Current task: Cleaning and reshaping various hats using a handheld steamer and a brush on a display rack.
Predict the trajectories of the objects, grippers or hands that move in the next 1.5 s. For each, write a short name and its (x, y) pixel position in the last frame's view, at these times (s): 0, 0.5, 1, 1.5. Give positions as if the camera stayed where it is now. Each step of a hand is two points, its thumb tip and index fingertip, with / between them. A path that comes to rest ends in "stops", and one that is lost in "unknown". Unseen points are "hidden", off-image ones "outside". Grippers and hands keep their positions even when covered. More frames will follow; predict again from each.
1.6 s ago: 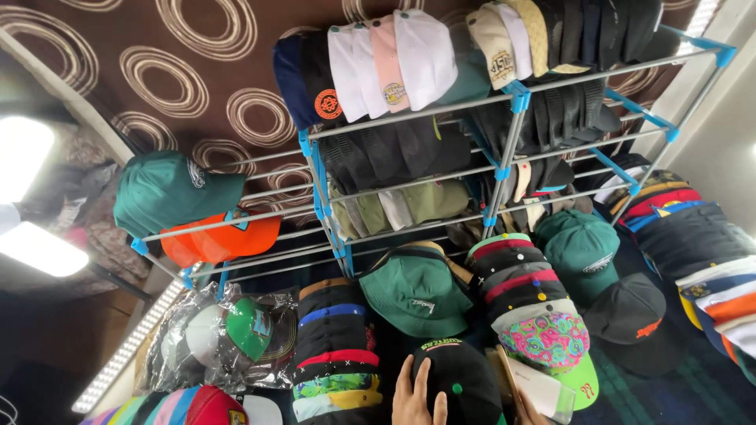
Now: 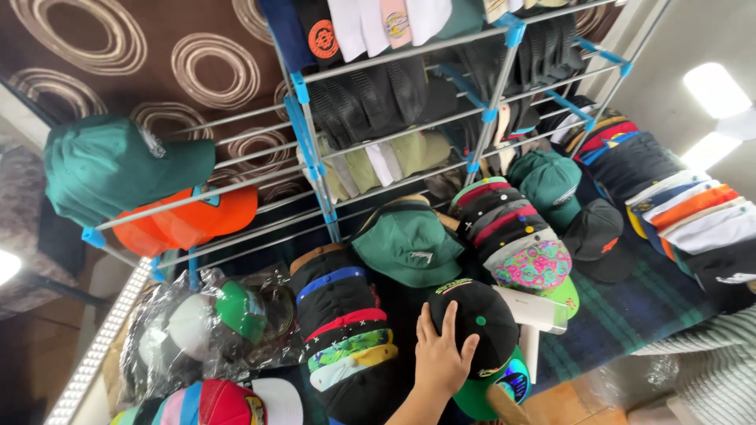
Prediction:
wooden hat brush: hidden hidden (514, 321) (492, 287)
left hand: (474, 334)/(452, 302) (470, 336)/(448, 302) (470, 333)/(447, 301) (468, 332)/(437, 305)

